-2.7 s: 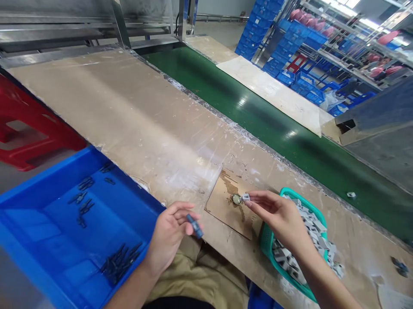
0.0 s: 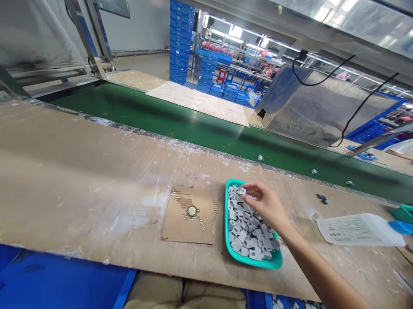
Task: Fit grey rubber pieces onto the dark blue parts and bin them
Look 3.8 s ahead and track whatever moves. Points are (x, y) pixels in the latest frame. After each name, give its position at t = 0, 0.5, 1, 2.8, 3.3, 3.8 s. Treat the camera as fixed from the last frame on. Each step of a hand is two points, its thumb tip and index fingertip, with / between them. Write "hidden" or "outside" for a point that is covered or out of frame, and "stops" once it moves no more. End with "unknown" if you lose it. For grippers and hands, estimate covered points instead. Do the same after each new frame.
grey rubber piece: (242, 191) (174, 223) (151, 226) (250, 160) stops
dark blue plastic part: hidden (138, 277) (168, 261) (250, 162) stops
right hand: (241, 196)/(241, 189) (197, 219)/(194, 213) (191, 222)/(182, 216) (239, 190)/(237, 192) (237, 190)/(235, 193) (223, 203)/(224, 194)

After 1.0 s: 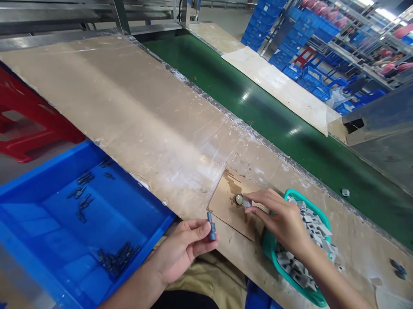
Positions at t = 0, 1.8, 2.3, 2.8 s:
grey rubber piece: (247, 203) (366, 181) stops
dark blue plastic part: (212, 227) (364, 184) stops
right hand: (249, 209)/(245, 199) (302, 202)/(295, 202) (300, 201)/(294, 202) (297, 210)/(298, 202)

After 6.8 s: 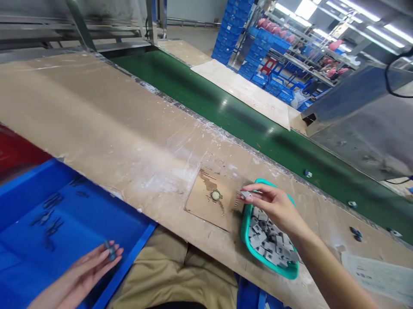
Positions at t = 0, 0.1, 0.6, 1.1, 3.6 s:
grey rubber piece: (245, 195) (230, 197) (215, 195) (228, 229) (351, 187)
dark blue plastic part: hidden (122, 248) (181, 241) (223, 226) (351, 190)
right hand: (246, 198)/(242, 191) (232, 199)/(229, 192) (218, 200)/(214, 191) (234, 235)/(223, 219) (249, 199)/(246, 191)

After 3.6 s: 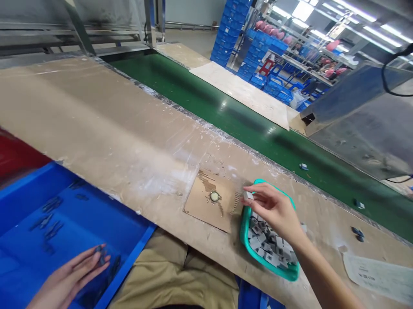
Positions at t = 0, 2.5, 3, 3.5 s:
grey rubber piece: (248, 196) (302, 161) stops
dark blue plastic part: (102, 255) (302, 163) stops
grey rubber piece: hidden hidden (268, 192) (233, 193)
right hand: (247, 200)/(244, 191) (266, 196)/(267, 192) (269, 194)/(268, 189) (236, 198)/(235, 184)

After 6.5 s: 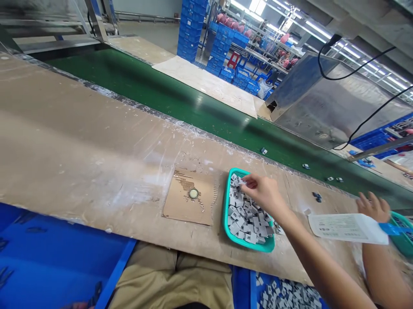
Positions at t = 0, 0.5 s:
grey rubber piece: (242, 183) (233, 183)
right hand: (244, 186)/(241, 184) (233, 186)/(232, 176)

